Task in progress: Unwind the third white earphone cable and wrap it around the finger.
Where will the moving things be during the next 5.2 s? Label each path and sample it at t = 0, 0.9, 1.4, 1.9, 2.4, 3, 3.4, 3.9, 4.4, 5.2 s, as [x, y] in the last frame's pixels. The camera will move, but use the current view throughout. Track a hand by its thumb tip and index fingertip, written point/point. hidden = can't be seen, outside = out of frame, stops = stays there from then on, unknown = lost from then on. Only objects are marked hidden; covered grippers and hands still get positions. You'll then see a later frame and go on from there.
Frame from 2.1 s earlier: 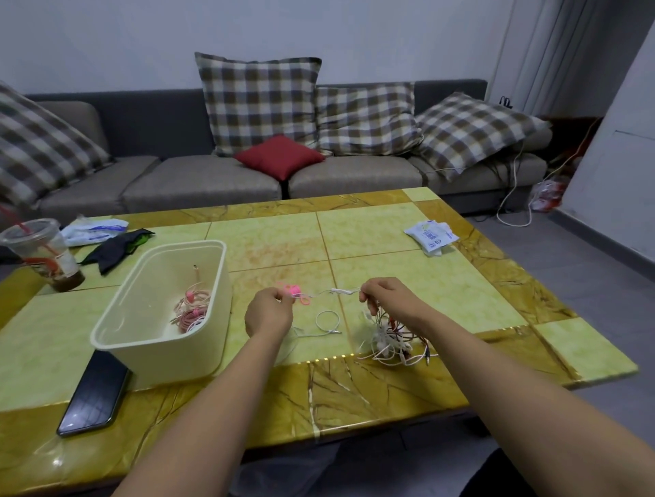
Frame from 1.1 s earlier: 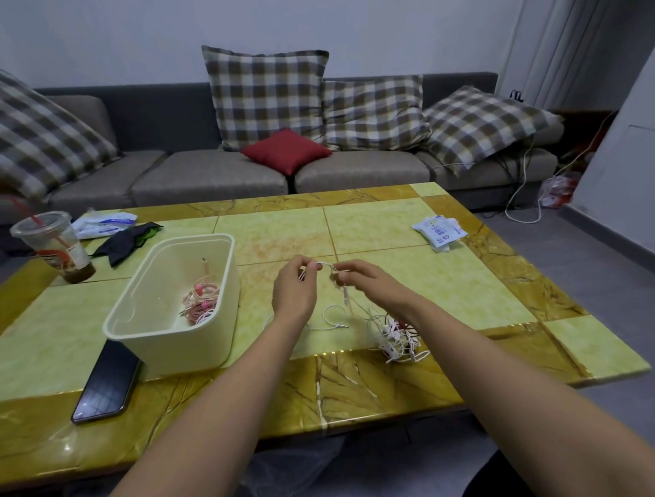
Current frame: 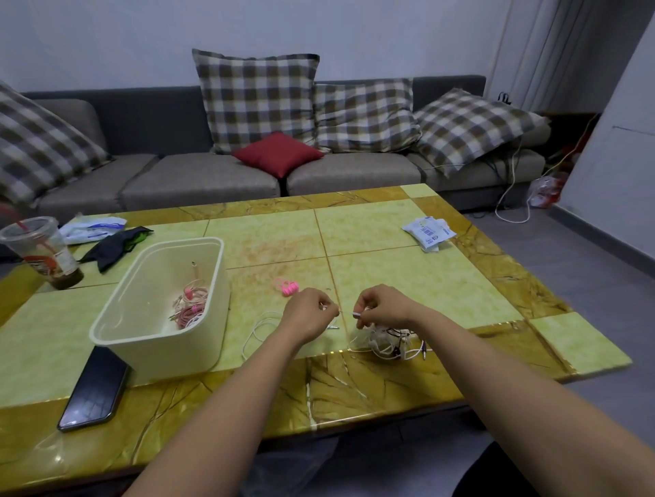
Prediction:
white earphone cable: [334, 316] [337, 303] [340, 304] [336, 309] [333, 304] [325, 317] [316, 318] [327, 322] [327, 311] [324, 348]
tangle of red and white earphones: [392, 341] [390, 336] [390, 336] [390, 336] [390, 336] [390, 336] [392, 336] [419, 271] [417, 300] [417, 300]
left hand: [335, 302]/[337, 311] [344, 282]/[341, 290] [343, 281]/[342, 283] [340, 277]/[343, 281] [326, 269]/[331, 275] [338, 279]/[342, 287] [311, 279]/[320, 291] [324, 275]/[336, 289] [292, 271]/[304, 276] [305, 318]/[316, 339]
right hand: [362, 321]/[357, 318] [372, 276]/[365, 274] [359, 289]/[360, 277] [346, 302]/[346, 292] [371, 283]/[372, 281] [335, 292]/[326, 282] [356, 360]/[361, 296] [411, 280]/[417, 254] [333, 319]/[323, 321] [339, 326]/[336, 339]

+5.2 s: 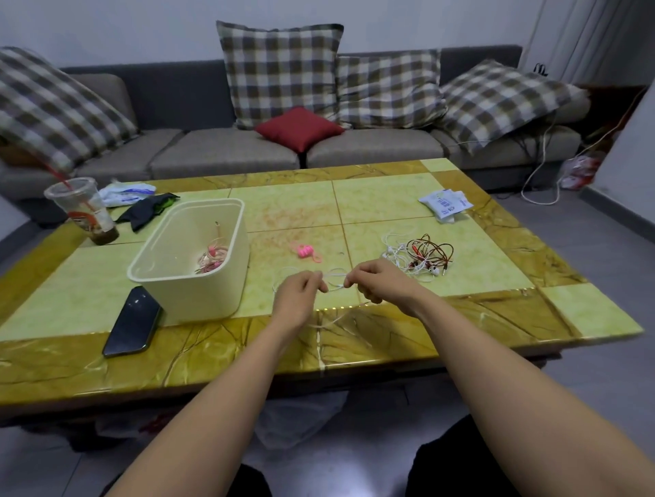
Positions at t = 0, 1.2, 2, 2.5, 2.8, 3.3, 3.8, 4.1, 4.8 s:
white earphone cable: [334, 297] [339, 317] [348, 324] [346, 319] [343, 326] [344, 317] [345, 326] [344, 330] [344, 334]
left hand: [317, 269]/[327, 289] [324, 273]/[326, 293] [304, 266]/[309, 289] [310, 264]/[314, 289] [322, 257]/[328, 281] [311, 263]/[316, 286] [313, 265]/[317, 285] [324, 267]/[329, 287] [309, 253]/[323, 251]
right hand: [349, 278]/[345, 289] [330, 265]/[321, 265] [384, 238]/[370, 245] [372, 240]/[358, 247] [344, 256]/[332, 233] [385, 256]/[374, 251] [380, 246]/[368, 256] [341, 264]/[323, 246] [331, 306]/[330, 325]

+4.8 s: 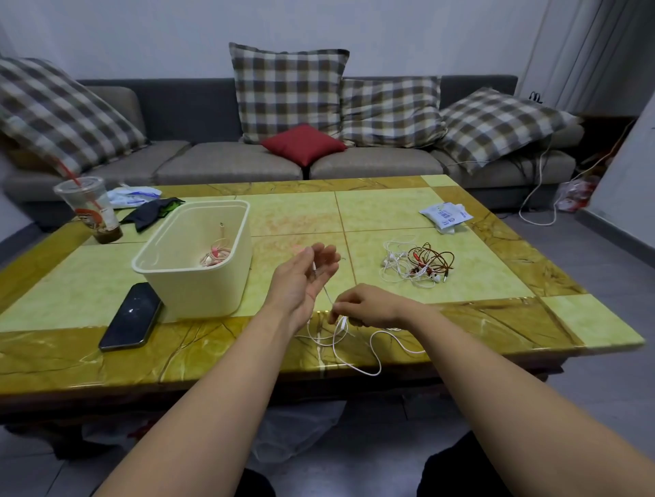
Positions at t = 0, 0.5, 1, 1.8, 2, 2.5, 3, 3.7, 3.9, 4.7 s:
white earphone cable: [346, 332] [348, 324] [347, 322] [339, 319] [332, 317] [336, 318] [336, 325] [339, 320] [343, 294] [348, 284]
left hand: [314, 249]/[327, 248] [333, 259]/[340, 282] [330, 273]/[336, 293] [338, 269]/[350, 288] [317, 245]/[330, 256] [335, 259]/[344, 273] [338, 274]/[345, 296] [331, 270]/[336, 293] [333, 255]/[340, 273] [341, 271]/[343, 294]
right hand: [333, 304]/[331, 323] [349, 260]/[346, 273] [343, 278]/[347, 296] [357, 264]/[354, 278] [341, 290]/[342, 307] [349, 264]/[351, 280] [352, 270]/[352, 286] [358, 270]/[354, 287] [352, 260]/[351, 271] [354, 272]/[352, 285]

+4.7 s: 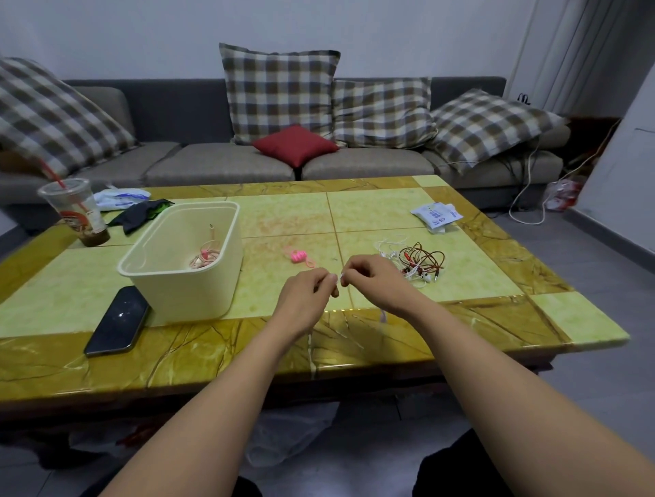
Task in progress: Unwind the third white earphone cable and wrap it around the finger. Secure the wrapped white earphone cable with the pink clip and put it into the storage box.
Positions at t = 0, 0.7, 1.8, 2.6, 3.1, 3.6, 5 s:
white earphone cable: [338, 285] [330, 285] [327, 283] [306, 289] [280, 258] [278, 265] [308, 271]
pink clip: [298, 256] [298, 256] [298, 256] [298, 256] [298, 256] [310, 250] [320, 261]
pink clip: [301, 257] [301, 257] [301, 257] [301, 257] [301, 257] [312, 253] [331, 265]
left hand: [331, 271]/[333, 295] [311, 250]/[321, 265] [299, 259]/[314, 257] [305, 265]/[304, 286] [273, 247]/[280, 256] [264, 256]/[276, 265] [322, 260]/[321, 275]
right hand: [344, 272]/[342, 286] [334, 274]/[319, 284] [332, 268]/[331, 288] [301, 276]/[312, 276] [303, 248]/[298, 238] [307, 255]/[315, 255] [326, 268]/[323, 263]

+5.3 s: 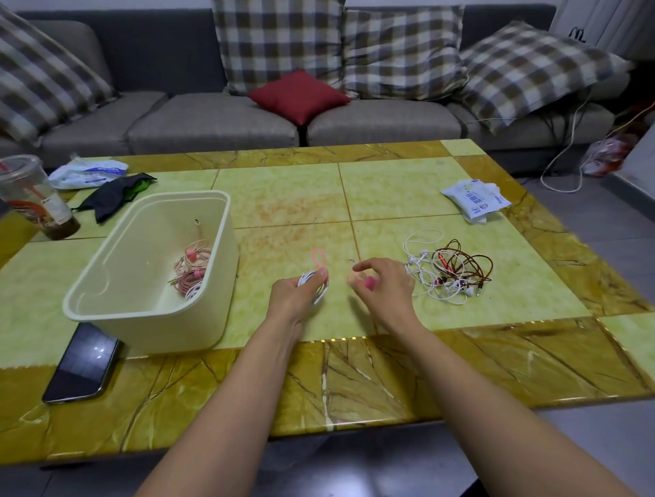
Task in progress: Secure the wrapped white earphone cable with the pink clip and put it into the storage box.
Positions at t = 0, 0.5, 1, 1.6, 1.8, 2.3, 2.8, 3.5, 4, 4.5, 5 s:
white earphone cable: [313, 286] [322, 293] [321, 284] [327, 297] [326, 294] [340, 297] [339, 290] [341, 286] [338, 284] [343, 298] [345, 293]
pink clip: [320, 264] [335, 275] [342, 263] [357, 277] [360, 273] [340, 253] [358, 278] [345, 280] [355, 290] [365, 300] [359, 297]
pink clip: [368, 282] [378, 312] stops
left hand: [326, 268]/[326, 278] [340, 270]/[339, 290] [344, 265]/[337, 282] [353, 288]/[343, 299] [356, 280]/[345, 298] [333, 288]/[335, 298] [321, 272]/[336, 295] [339, 260]/[336, 286] [341, 278]/[340, 290] [330, 286]/[334, 297] [360, 289]/[352, 276]
right hand: [352, 281]/[352, 272] [345, 282]/[344, 281] [353, 260]/[344, 263] [348, 281]/[346, 284] [363, 259]/[366, 266] [345, 257]/[339, 251] [343, 294]/[336, 284] [345, 279]/[340, 279] [353, 281]/[342, 278] [356, 288]/[354, 297] [353, 287]/[351, 304]

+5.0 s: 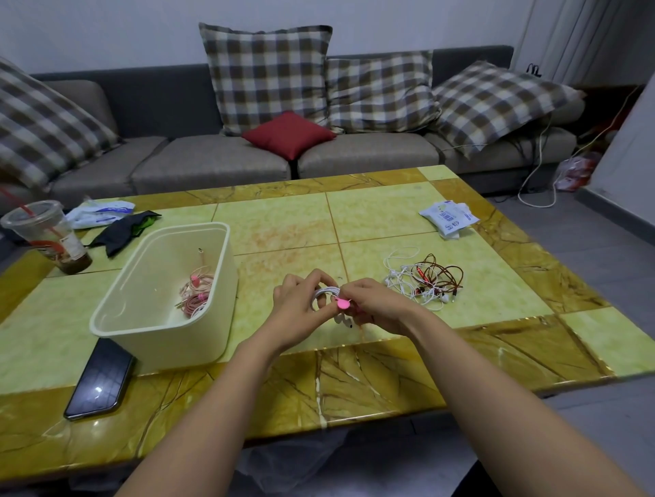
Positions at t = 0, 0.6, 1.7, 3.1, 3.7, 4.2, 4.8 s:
white earphone cable: [331, 302] [327, 315] [318, 303] [327, 298] [328, 302] [335, 307] [324, 300]
pink clip: [343, 304] [322, 286] [315, 284] [325, 277] [324, 281] [331, 286] [335, 281]
left hand: [343, 298]/[336, 287] [328, 285]/[324, 298] [318, 276]/[315, 284] [331, 273]/[330, 279] [329, 284]/[326, 292] [333, 288]/[332, 288] [325, 290]/[328, 302]
right hand: [338, 297]/[337, 311] [330, 304]/[326, 312] [321, 286]/[322, 288] [328, 290]/[321, 281] [333, 280]/[332, 276] [329, 284]/[327, 277] [336, 274]/[335, 280]

